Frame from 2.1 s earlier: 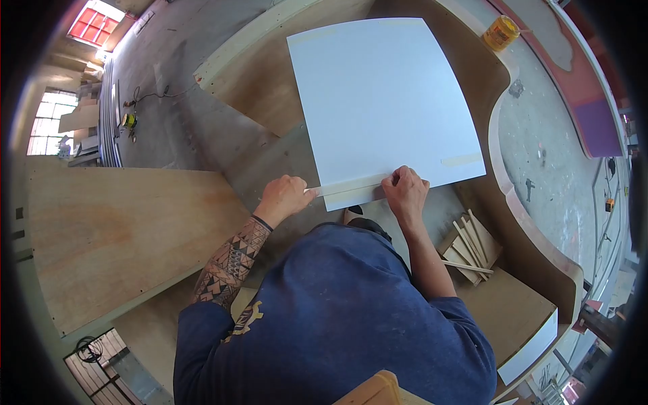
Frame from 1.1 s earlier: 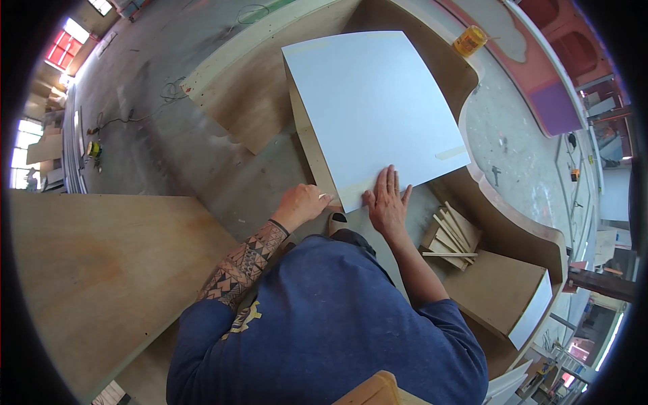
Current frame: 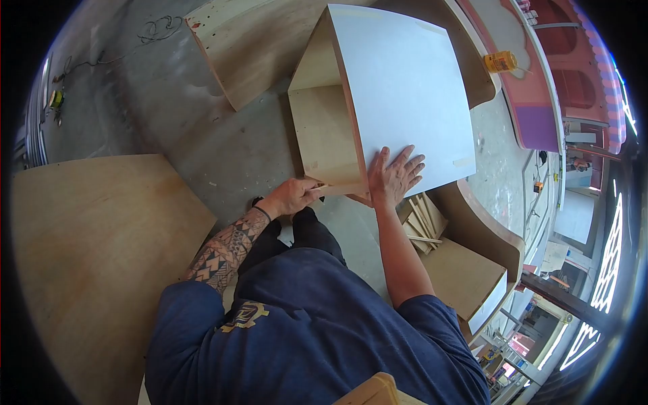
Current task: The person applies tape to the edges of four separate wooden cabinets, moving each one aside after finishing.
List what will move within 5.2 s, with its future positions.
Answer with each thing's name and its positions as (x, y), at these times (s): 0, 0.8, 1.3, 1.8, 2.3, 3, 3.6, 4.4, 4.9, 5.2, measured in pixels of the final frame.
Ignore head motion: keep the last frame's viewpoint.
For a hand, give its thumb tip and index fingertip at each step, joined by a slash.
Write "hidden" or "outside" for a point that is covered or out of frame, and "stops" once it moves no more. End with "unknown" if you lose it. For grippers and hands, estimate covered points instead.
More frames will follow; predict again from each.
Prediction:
roll of beige masking tape: (312, 189) (271, 189) (387, 116) (400, 127) stops
left hand: (321, 194)/(322, 187) (288, 200)/(286, 190) (380, 142)/(388, 133) (332, 146)/(328, 129) (345, 189)/(356, 172) (341, 177)/(352, 178) (340, 183)/(346, 181) (347, 185)/(349, 186) stops
right hand: (384, 149)/(415, 148) (383, 149)/(416, 147) (382, 152)/(416, 147) (388, 151)/(415, 149) (399, 155)/(420, 153) stops

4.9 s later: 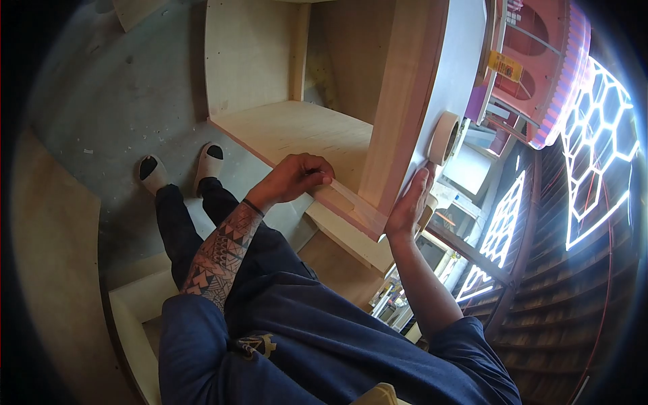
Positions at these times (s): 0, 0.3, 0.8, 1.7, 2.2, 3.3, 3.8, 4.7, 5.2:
left hand: (329, 180)/(328, 180) (325, 179)/(323, 179) (342, 176)/(342, 175) (373, 176)/(381, 164) (338, 160)/(340, 151) (350, 199)/(361, 195) (348, 188)/(366, 182) (374, 167)/(375, 160) (400, 168)/(393, 168)
right hand: (423, 171)/(427, 162) (427, 175)/(427, 164) (425, 175)/(428, 163) (416, 173)/(425, 163) (415, 170)/(428, 163) (411, 166)/(432, 160) (408, 165)/(435, 159) (415, 172)/(440, 164) (425, 180)/(440, 167)

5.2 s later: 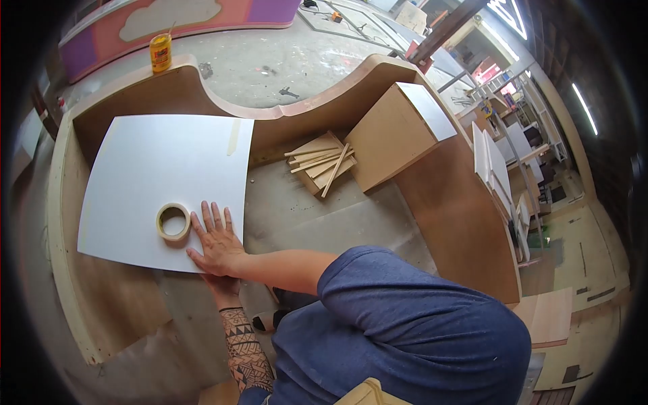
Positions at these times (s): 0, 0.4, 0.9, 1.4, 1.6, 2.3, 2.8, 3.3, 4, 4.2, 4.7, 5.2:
right hand: (191, 250)/(196, 212) (192, 247)/(197, 210) (205, 258)/(202, 214) (219, 268)/(211, 224) (219, 268)/(212, 225) (365, 271)/(369, 270) (372, 268)/(369, 274) (381, 248)/(378, 254) (413, 178)/(408, 183) (427, 148)/(426, 156) (434, 136)/(430, 142) (434, 137)/(431, 142)

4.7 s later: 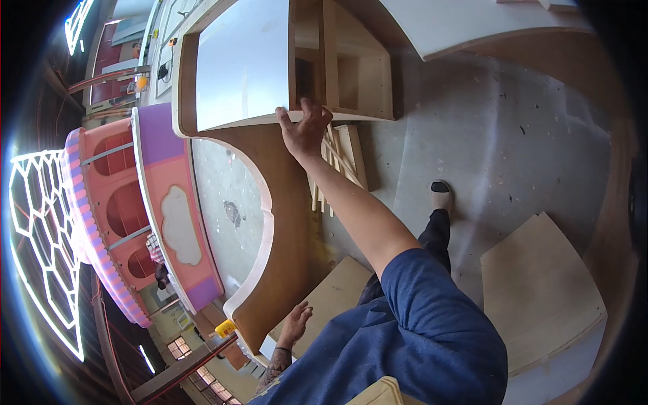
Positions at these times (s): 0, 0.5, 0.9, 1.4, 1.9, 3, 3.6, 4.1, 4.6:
roll of beige masking tape: (308, 378) (308, 378) (308, 378) (308, 378) (307, 375) (303, 264) (290, 186) (208, 137) (196, 104)
left hand: (309, 310)/(308, 303) (316, 299)/(313, 290) (317, 306)/(315, 298) (295, 366)/(288, 368) (308, 372)/(307, 373) (279, 258)/(281, 234) (275, 208)/(263, 177) (207, 162)/(186, 135) (212, 131)/(176, 104)
right hand: (276, 111)/(299, 103) (279, 110)/(299, 103) (296, 105)/(305, 102) (420, 203)/(432, 202) (323, 257)/(332, 247) (315, 290)/(315, 264) (292, 213)/(297, 186) (221, 163)/(218, 132) (222, 129)/(213, 107)

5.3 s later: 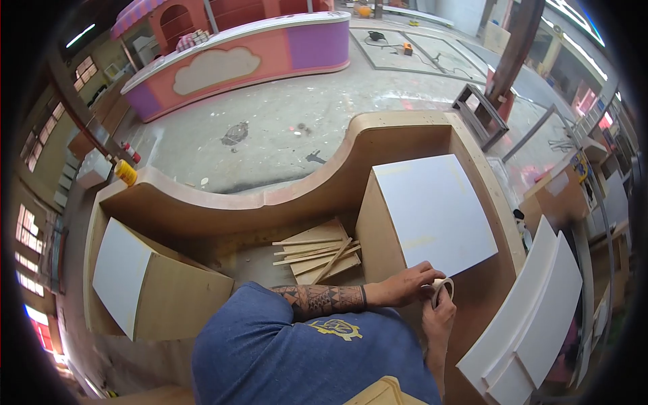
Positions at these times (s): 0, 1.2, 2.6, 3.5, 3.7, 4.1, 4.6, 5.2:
roll of beige masking tape: (442, 291) (416, 308) (435, 307) (434, 306) (433, 306) stops
left hand: (431, 292)/(444, 281) (403, 286)/(396, 287) (417, 253)/(413, 248) (416, 253)/(413, 248) (416, 253)/(413, 248) (411, 254)/(413, 237) (411, 291)/(423, 274) (406, 296)/(425, 276)
right hand: (427, 295)/(433, 288) (405, 320)/(408, 311) (429, 297)/(426, 305) (428, 297)/(424, 306) stops

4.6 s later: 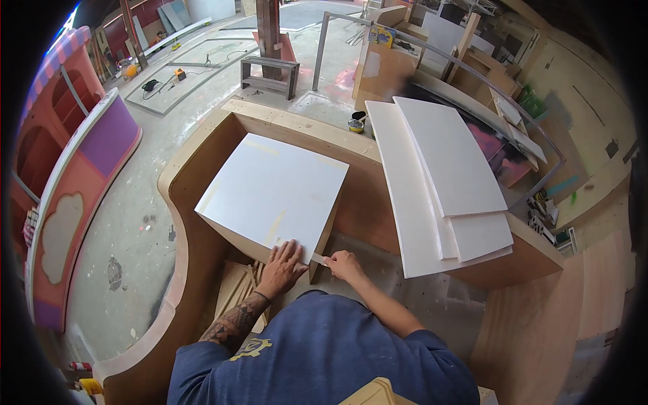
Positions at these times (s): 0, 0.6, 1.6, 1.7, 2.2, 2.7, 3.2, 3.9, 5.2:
roll of beige masking tape: (330, 262) (331, 263) (335, 264) (333, 266) (327, 265) (322, 265) (366, 289) (295, 209) (298, 210)
left hand: (305, 267)/(300, 246) (307, 274)/(303, 247) (301, 277)/(304, 246) (301, 277)/(304, 246) (295, 280)/(303, 246) (296, 280)/(304, 246) (298, 281)/(305, 246) (296, 278)/(300, 248) (286, 274)/(286, 239)
right hand: (324, 258)/(331, 263) (329, 257)/(330, 264) (329, 264)/(334, 262) (328, 265)/(333, 263) (326, 263)/(327, 265) (321, 260)/(321, 266) (365, 285)/(366, 286) (297, 221)/(301, 212) (309, 260)/(309, 262)

